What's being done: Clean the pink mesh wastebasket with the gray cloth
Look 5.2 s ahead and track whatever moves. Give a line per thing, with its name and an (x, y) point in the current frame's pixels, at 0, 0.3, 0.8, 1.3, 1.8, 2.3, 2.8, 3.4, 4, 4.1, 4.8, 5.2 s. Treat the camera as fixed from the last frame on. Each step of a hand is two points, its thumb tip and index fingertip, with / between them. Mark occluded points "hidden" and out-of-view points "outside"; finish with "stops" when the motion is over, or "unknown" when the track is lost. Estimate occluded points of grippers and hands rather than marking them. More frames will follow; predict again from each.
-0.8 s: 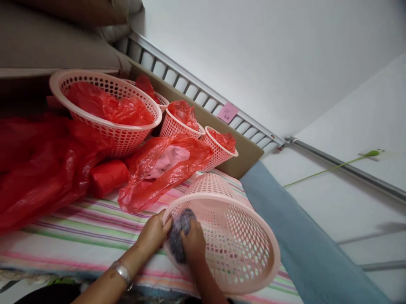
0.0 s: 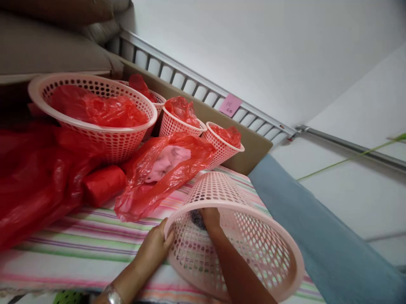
empty pink mesh wastebasket: (227, 233) (229, 235) (223, 244) (223, 242) (222, 243) (235, 246) (232, 247) (220, 234) (223, 232) (223, 232) (226, 235) (221, 233)
gray cloth: (199, 219) (186, 233) (178, 242) (174, 253) (170, 267) (182, 241) (191, 223) (178, 229) (188, 218) (185, 220) (183, 224) (182, 226)
left hand: (175, 229)/(179, 228) (176, 227)/(179, 224) (165, 228)/(170, 228) (169, 241)/(172, 249) (172, 242)/(175, 238) (171, 229)/(174, 226) (171, 233)/(177, 233) (171, 225)/(173, 228) (171, 223)/(173, 225) (171, 223)/(173, 226) stops
right hand: (202, 205)/(203, 200) (194, 229)/(197, 218) (188, 233)/(190, 219) unknown

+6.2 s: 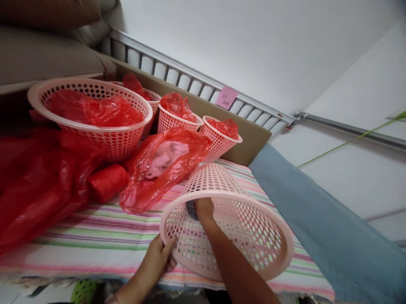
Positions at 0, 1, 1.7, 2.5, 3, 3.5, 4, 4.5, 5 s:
empty pink mesh wastebasket: (222, 221) (225, 225) (217, 227) (221, 224) (224, 230) (228, 230) (223, 228) (227, 231) (226, 227)
gray cloth: (192, 209) (194, 210) (164, 262) (193, 205) (177, 254) (180, 239) (182, 226) (192, 220) (194, 213)
left hand: (178, 236)/(177, 251) (169, 220)/(171, 218) (169, 219)/(170, 219) (171, 222)/(172, 215) (177, 230)/(178, 236) (172, 224)/(174, 229) (172, 221)/(173, 225) (173, 225)/(176, 226) (179, 235)/(177, 257)
right hand: (197, 197)/(197, 194) (198, 193)/(198, 190) (176, 256)/(176, 236) (201, 197)/(202, 196) (189, 250)/(186, 236) unknown

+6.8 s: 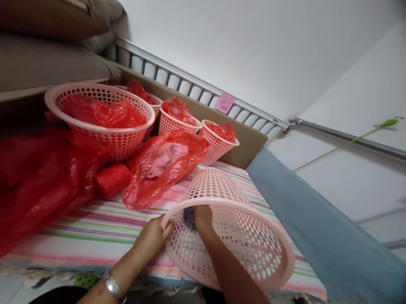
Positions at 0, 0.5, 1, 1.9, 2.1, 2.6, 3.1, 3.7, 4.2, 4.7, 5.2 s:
empty pink mesh wastebasket: (223, 228) (222, 224) (223, 230) (218, 225) (221, 227) (222, 222) (219, 228) (220, 220) (212, 221) (219, 223) (215, 218)
gray cloth: (189, 218) (191, 212) (183, 238) (177, 240) (178, 251) (193, 206) (172, 255) (191, 206) (163, 249) (177, 223) (187, 205)
left hand: (174, 221)/(175, 227) (173, 225)/(173, 239) (176, 225)/(180, 230) (174, 227)/(175, 240) (175, 227)/(178, 231) (174, 219)/(174, 216) (176, 228)/(176, 232) (167, 215)/(168, 207) (164, 214)/(165, 208) (169, 216)/(172, 208) (171, 224)/(170, 233)
right hand: (197, 205)/(196, 201) (197, 199)/(197, 195) (192, 233)/(190, 219) (188, 239)/(186, 225) (188, 248)/(185, 230) (199, 195)/(199, 194) (185, 249)/(182, 231) (196, 194)/(196, 192) (174, 246)/(172, 228) unknown

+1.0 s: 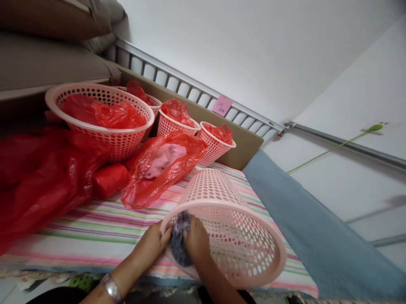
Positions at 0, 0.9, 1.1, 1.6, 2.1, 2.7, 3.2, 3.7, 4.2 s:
empty pink mesh wastebasket: (219, 230) (215, 225) (217, 227) (218, 222) (216, 228) (216, 220) (209, 221) (216, 223) (211, 218)
gray cloth: (180, 238) (175, 240) (175, 251) (190, 207) (169, 255) (188, 207) (160, 249) (175, 223) (185, 206)
left hand: (174, 225)/(178, 230) (172, 226)/(173, 239) (173, 227)/(176, 231) (172, 219)/(172, 216) (174, 228)/(174, 232) (165, 215)/(166, 207) (162, 214)/(163, 208) (167, 216)/(170, 208) (169, 224)/(167, 233)
right hand: (189, 233)/(188, 220) (185, 239)/(184, 225) (186, 248)/(183, 230) (196, 196)/(196, 195) (182, 249)/(179, 231) (194, 195)/(193, 193) (171, 246)/(170, 228) unknown

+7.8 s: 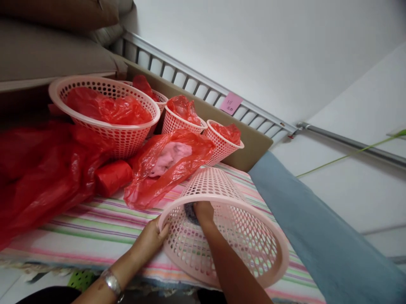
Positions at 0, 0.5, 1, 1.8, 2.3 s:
gray cloth: (191, 212) (171, 255) (195, 214) (183, 232) (193, 209)
right hand: (196, 201)/(197, 197) (186, 254)/(184, 233) (200, 200)/(200, 197) (192, 230)/(192, 218) (198, 196)/(198, 196)

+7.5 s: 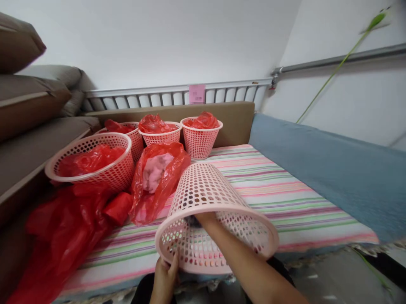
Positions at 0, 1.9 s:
empty pink mesh wastebasket: (211, 220) (192, 219)
gray cloth: (192, 220) (189, 240)
left hand: (182, 248)/(179, 242) (191, 268)/(184, 264)
right hand: (193, 201)/(190, 197) (192, 250)/(186, 228)

